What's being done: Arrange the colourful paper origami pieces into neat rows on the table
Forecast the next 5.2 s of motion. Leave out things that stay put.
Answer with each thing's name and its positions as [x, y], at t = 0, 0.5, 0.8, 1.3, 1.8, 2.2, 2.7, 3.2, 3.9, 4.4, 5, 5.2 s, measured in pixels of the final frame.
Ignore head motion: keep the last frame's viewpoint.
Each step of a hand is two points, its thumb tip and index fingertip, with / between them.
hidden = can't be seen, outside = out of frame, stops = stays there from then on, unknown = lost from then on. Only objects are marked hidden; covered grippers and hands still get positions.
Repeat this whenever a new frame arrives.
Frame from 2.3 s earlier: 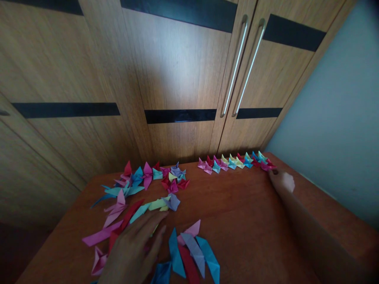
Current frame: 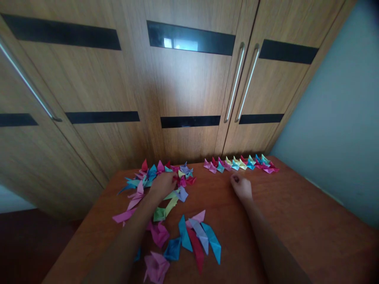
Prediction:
red origami boat: [176, 181] [176, 180] [171, 182] [184, 204] [183, 203] [220, 170] [261, 171] stops
left hand: [175, 181]/[177, 180] [171, 180]/[173, 181] [166, 191]/[169, 189] [177, 210]/[183, 209] [176, 207]/[181, 202] [174, 206]/[179, 198] [175, 208]/[180, 200] [175, 208]/[181, 201] [175, 208]/[181, 201] [175, 208]/[180, 202] [174, 208]/[179, 200] [171, 205]/[175, 198]
right hand: [233, 178]/[231, 178] [233, 177]/[231, 177] [228, 177]/[227, 177] [193, 207]/[188, 202] [192, 206]/[189, 207] [228, 176]/[227, 175] [265, 175]/[269, 175] [262, 173]/[266, 173] [262, 174]/[266, 175] [260, 174]/[264, 174] [260, 172]/[269, 173] [254, 172]/[257, 175]

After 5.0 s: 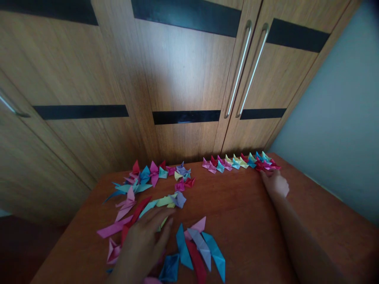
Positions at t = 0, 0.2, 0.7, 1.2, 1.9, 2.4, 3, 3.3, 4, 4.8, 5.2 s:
magenta origami boat: [181, 185] [181, 185] [181, 186] [180, 184] [179, 218] [181, 220] [183, 220] [191, 206] [256, 173] [253, 169] [254, 169]
left hand: [171, 221]/[176, 211] [166, 218]/[171, 208] [174, 183]/[175, 185] [175, 183]/[176, 185] [176, 221]/[182, 216] [175, 225]/[180, 215] [175, 223]/[183, 216] [173, 219]/[178, 209] [173, 220]/[178, 213] stops
right hand: [262, 171]/[271, 172] [256, 172]/[259, 174] [225, 181]/[226, 184] [226, 180]/[226, 183] [187, 229]/[182, 213] [190, 224]/[184, 221] [190, 224]/[187, 225] [200, 212]/[196, 210] [259, 179]/[261, 179] [256, 173]/[257, 172] [258, 174]/[258, 172]

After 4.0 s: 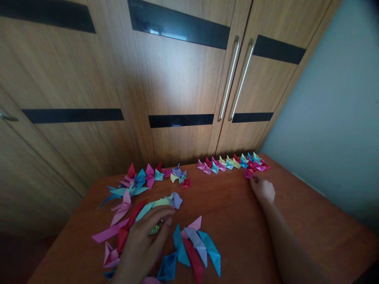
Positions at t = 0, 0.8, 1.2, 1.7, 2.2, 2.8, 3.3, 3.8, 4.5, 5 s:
red origami boat: [187, 183] [187, 183] [187, 183] [187, 183] [187, 183] [188, 184] [189, 192] [179, 215] [239, 175] [238, 172]
left hand: [170, 219]/[175, 212] [170, 221]/[176, 214] [171, 221]/[177, 214] [172, 222]/[178, 216] [161, 210]/[164, 202] [188, 185]/[184, 183] [183, 188]/[185, 189] [172, 216]/[175, 214] [167, 214]/[173, 209] [168, 215]/[173, 212]
right hand: [251, 179]/[253, 179] [248, 173]/[250, 172] [250, 174]/[251, 173] [255, 173]/[256, 173] [243, 177]/[242, 177] [225, 180]/[223, 180] [221, 180]/[219, 181] [188, 217]/[187, 219] [242, 180]/[243, 178] [240, 175]/[242, 176]

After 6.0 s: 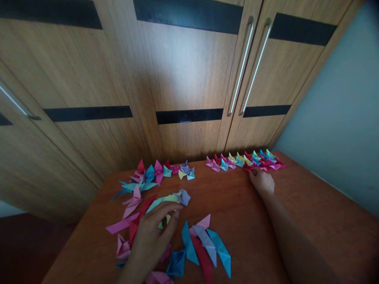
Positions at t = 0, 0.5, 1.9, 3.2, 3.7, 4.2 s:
blue origami boat: [176, 263] [176, 263] [176, 263] [187, 238] [192, 198] [196, 200]
left hand: [178, 213]/[183, 210] [178, 214]/[184, 212] outside/[166, 258] [185, 224]/[189, 230] [185, 198]/[193, 194] [194, 205]/[199, 195]
right hand: [250, 172]/[252, 170] [251, 172]/[253, 170] [224, 184]/[222, 185] [224, 185]/[222, 186] [224, 183]/[222, 184] [200, 207]/[197, 192]

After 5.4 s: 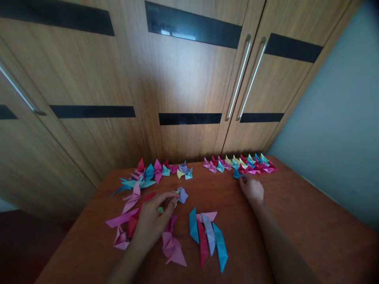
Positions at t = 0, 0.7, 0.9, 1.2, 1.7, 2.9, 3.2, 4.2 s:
blue origami boat: [132, 262] [132, 262] [132, 262] [132, 262] [132, 262] [160, 199] [188, 189] [199, 188]
left hand: [174, 200]/[179, 198] [174, 200]/[178, 200] [174, 200]/[178, 199] [173, 200]/[178, 200] [124, 238]/[123, 222] [152, 202]/[152, 196] [180, 191]/[182, 189] [178, 203]/[183, 199]
right hand: [241, 178]/[243, 179] [237, 175]/[239, 175] [237, 174]/[239, 175] [238, 175]/[239, 175] [233, 179]/[233, 180] [228, 179]/[227, 180] [212, 185]/[209, 185] [208, 192]/[205, 191]

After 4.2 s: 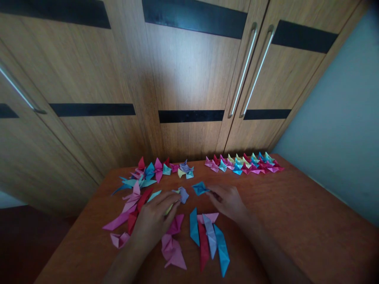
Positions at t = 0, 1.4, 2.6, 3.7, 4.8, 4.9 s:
blue origami boat: [200, 189] [231, 172] stops
light pink origami boat: [120, 240] [120, 240] [123, 245] [179, 199] [226, 177] [225, 177]
left hand: [178, 204]/[183, 200] [169, 210]/[176, 203] [116, 247]/[122, 234] [172, 198]/[175, 196] [162, 204]/[165, 198] [163, 205]/[167, 199]
right hand: [209, 193]/[207, 191] [235, 177]/[236, 179] [228, 184]/[230, 188] [205, 199]/[204, 199] [228, 181]/[229, 183] [227, 181]/[228, 183]

